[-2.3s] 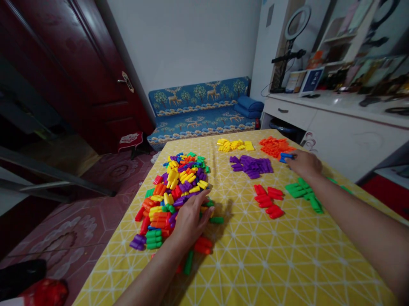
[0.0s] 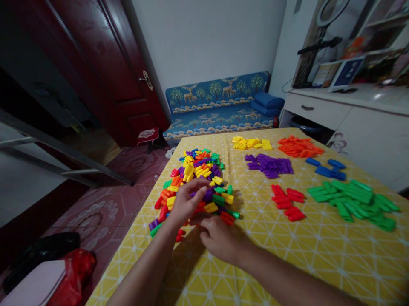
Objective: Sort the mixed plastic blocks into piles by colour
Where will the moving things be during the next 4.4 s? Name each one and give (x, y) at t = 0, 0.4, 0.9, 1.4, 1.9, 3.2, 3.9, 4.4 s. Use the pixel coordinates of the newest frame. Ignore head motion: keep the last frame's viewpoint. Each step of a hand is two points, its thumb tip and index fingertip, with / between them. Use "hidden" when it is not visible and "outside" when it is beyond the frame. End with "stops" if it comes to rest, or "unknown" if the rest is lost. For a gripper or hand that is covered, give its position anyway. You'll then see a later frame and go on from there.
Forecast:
green plastic blocks: hidden hidden (241, 190) (235, 200) hidden outside hidden hidden
yellow plastic block: (227, 198) (230, 195) (233, 185) (233, 185) (233, 185) (230, 188) (239, 189) (244, 167)
left hand: (206, 187)/(209, 184) (218, 210)/(228, 195) (218, 198)/(221, 191) (223, 202)/(226, 195) (222, 200)/(225, 195) (218, 197)/(223, 188) (217, 198)/(223, 194) (221, 201)/(226, 198)
right hand: (205, 233)/(188, 230) (243, 199)/(232, 186) (241, 192)/(239, 183) (228, 200)/(226, 191) unknown

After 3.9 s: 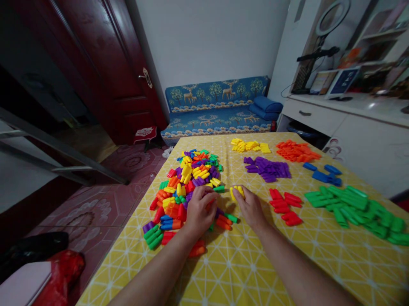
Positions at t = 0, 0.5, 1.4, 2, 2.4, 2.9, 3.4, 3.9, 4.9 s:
yellow plastic block: (237, 192) (243, 169) hidden hidden hidden hidden hidden hidden hidden
cluster of yellow blocks: hidden hidden (204, 169) (217, 178) (224, 199) (225, 199) (221, 200) (225, 196) (268, 142)
orange plastic block: hidden hidden hidden hidden (214, 199) (212, 200) (207, 204) (205, 202) (218, 202)
left hand: (215, 200)/(221, 197) (218, 203)/(224, 201) (219, 203)/(224, 202) (217, 200)/(220, 197) (218, 203)/(217, 187) (208, 202)/(217, 193) (218, 201)/(218, 197) (214, 198)/(215, 195) (215, 198)/(216, 192)
right hand: (234, 189)/(232, 191) (238, 169)/(240, 166) (202, 173)/(201, 164) (216, 174)/(216, 171) (225, 194)/(222, 191) (226, 194)/(222, 190) (223, 196)/(222, 191) (234, 189)/(230, 188) (268, 142)/(270, 147)

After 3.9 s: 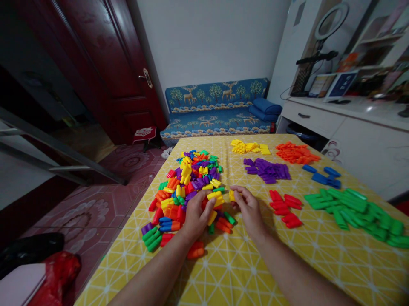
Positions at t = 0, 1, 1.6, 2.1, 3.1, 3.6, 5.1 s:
cluster of yellow blocks: (225, 197) (268, 144) (259, 147) hidden hidden hidden hidden
orange plastic block: (205, 203) (218, 204) (219, 203) (210, 194) (218, 200) (218, 200) hidden
green plastic block: hidden (219, 189) (219, 189) (219, 189) (251, 191) hidden hidden
left hand: (214, 199)/(215, 197) (215, 200)/(216, 193) (215, 201)/(216, 193) (212, 200)/(214, 188) (212, 199)/(218, 191) (213, 199)/(219, 193) (225, 166)/(222, 157)
right hand: (234, 191)/(231, 189) (268, 144)/(270, 149) (260, 146)/(262, 146) (235, 167)/(233, 164) (255, 190)/(251, 185) (315, 185)/(311, 184) (227, 187)/(224, 186)

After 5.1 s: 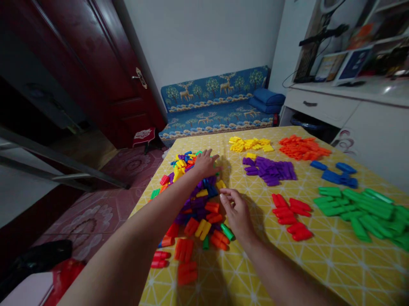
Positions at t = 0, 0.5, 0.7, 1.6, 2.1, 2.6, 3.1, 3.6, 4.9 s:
purple plastic block: hidden hidden hidden hidden (199, 182) (209, 196) (230, 187) (244, 181) (248, 176)
left hand: (221, 168)/(218, 157) (222, 186)/(224, 173) unknown
right hand: (222, 195)/(220, 192) (228, 190)/(231, 183) (229, 191)/(232, 183) (224, 195)/(224, 187) (213, 204)/(213, 188) (213, 203)/(211, 190) (234, 189)/(234, 188) (244, 186)/(243, 184) (226, 195)/(225, 188)

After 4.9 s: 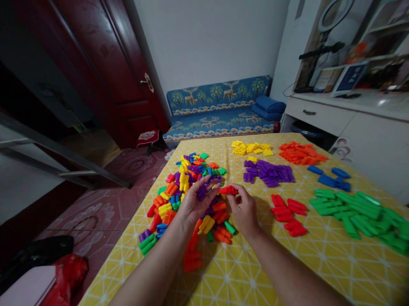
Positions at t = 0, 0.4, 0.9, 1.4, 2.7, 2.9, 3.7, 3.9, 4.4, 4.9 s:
red plastic block: (228, 190) (230, 188) (256, 193) (264, 202) stops
small yellow plastic block: (252, 159) (252, 159) (252, 159) (252, 159) (252, 159) (252, 159) (248, 155) (247, 151) hidden hidden
left hand: (205, 179)/(209, 177) (198, 175)/(203, 176) (209, 187)/(204, 176) (207, 186)/(208, 178) (215, 190)/(217, 190) (214, 190)/(217, 191) (213, 188)/(216, 192) stops
right hand: (229, 193)/(228, 186) (230, 190)/(232, 183) (261, 197)/(254, 192) (259, 212)/(255, 209) (258, 181)/(257, 184) (256, 167)/(256, 168) (251, 157)/(247, 152) (249, 154)/(247, 152) (225, 190)/(218, 182) (230, 198)/(215, 188)

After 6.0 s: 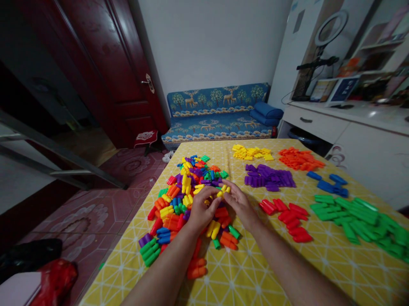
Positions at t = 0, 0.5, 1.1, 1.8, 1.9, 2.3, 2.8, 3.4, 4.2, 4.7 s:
joined yellow plastic blocks: (223, 192) (222, 194) (244, 173) (266, 158) (268, 155) (257, 158) hidden hidden hidden hidden
stack of yellow blocks: hidden hidden (187, 183) (187, 183) (187, 183) (187, 183) (187, 183) (198, 189) (219, 200) (211, 195)
left hand: (221, 196)/(222, 194) (222, 197)/(222, 191) (219, 195)/(221, 190) (218, 195)/(221, 190) (218, 194)/(221, 190) (218, 194)/(220, 190) (217, 195)/(221, 193) (205, 182)/(202, 175) (218, 198)/(216, 192) (211, 190)/(207, 186)
right hand: (223, 194)/(221, 182) (223, 193)/(219, 188) (247, 170)/(247, 170) (264, 158)/(267, 157) (266, 157)/(271, 154) (260, 157)/(260, 154) (243, 171)/(243, 168) (232, 202)/(230, 199) (229, 202)/(229, 191) (233, 197)/(233, 195)

